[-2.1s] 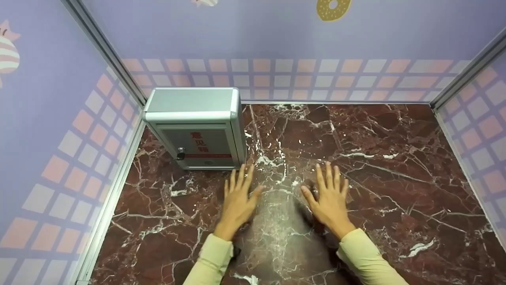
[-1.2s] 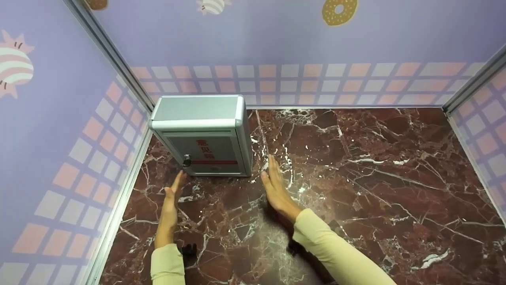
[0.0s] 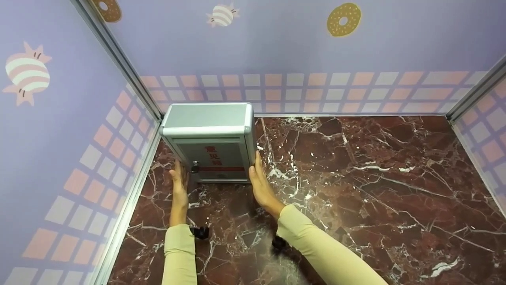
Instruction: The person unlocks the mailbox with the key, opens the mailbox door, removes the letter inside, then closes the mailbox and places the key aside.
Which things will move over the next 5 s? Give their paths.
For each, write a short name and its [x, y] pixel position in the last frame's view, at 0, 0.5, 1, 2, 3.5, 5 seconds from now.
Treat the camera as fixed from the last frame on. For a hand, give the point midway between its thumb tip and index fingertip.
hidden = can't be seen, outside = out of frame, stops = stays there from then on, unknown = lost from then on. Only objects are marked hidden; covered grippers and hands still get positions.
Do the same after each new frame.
silver metal mailbox: [212, 144] [217, 147] [235, 149] [272, 150] [324, 153] [327, 153]
left hand: [171, 160] [176, 163] [192, 167] [226, 164] [272, 169] [279, 151]
right hand: [252, 155] [258, 157] [276, 162] [312, 165] [362, 167] [294, 179]

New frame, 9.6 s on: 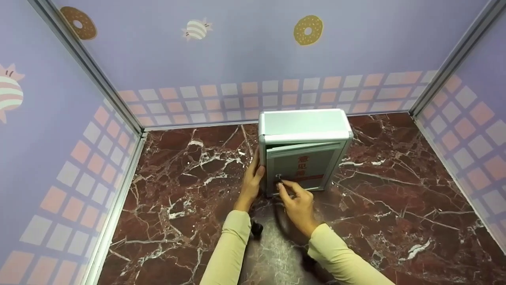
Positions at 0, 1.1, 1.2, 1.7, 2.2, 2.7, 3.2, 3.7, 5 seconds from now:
small black-headed key: [279, 181] [285, 193] [286, 195] [292, 200] [296, 204] [300, 207] [305, 211] [311, 215] [334, 219]
right hand: [277, 181] [285, 193] [286, 195] [292, 201] [296, 204] [301, 208] [307, 210] [313, 212] [332, 218]

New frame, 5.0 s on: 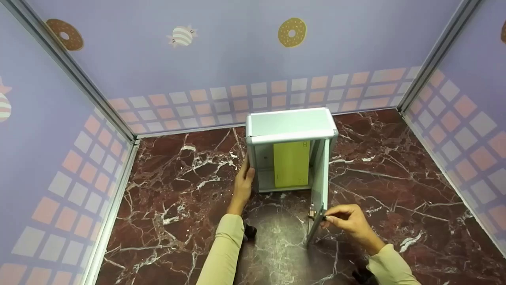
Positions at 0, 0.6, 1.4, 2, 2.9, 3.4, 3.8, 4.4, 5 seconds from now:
yellow envelope: [291, 164] [291, 164] [291, 164] [291, 164] [294, 165] [294, 164] [296, 163] [296, 164] [285, 185]
left hand: [247, 157] [247, 156] [248, 157] [247, 158] [279, 151] [280, 154] [286, 158] [288, 162] [276, 185]
right hand: [322, 215] [332, 214] [340, 212] stops

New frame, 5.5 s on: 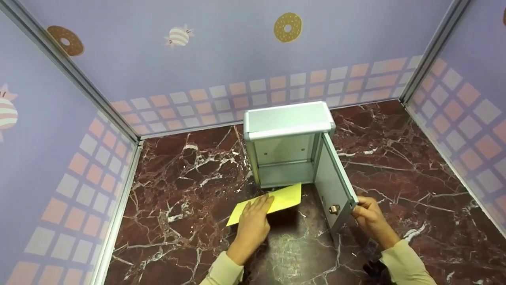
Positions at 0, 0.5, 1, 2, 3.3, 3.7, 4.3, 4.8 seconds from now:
small black-headed key: hidden hidden hidden hidden [328, 207] [315, 209] [292, 201] [278, 189]
yellow envelope: [266, 203] [249, 212] stops
left hand: [264, 201] [251, 210] [251, 211] [252, 213] [238, 139] [241, 133] unknown
right hand: [342, 203] [343, 205] [344, 206] [345, 208] [324, 208] [314, 207] [292, 200] [277, 189]

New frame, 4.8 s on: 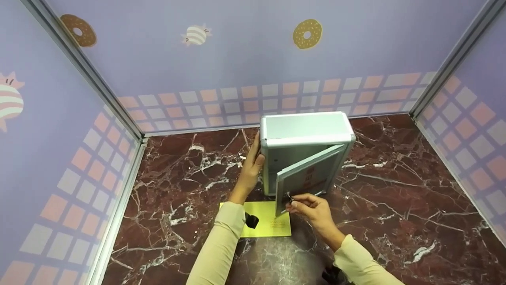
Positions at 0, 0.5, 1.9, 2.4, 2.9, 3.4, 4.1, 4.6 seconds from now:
small black-headed key: [289, 199] [285, 192] [280, 181] stops
right hand: [289, 198] [284, 191] [278, 178] stops

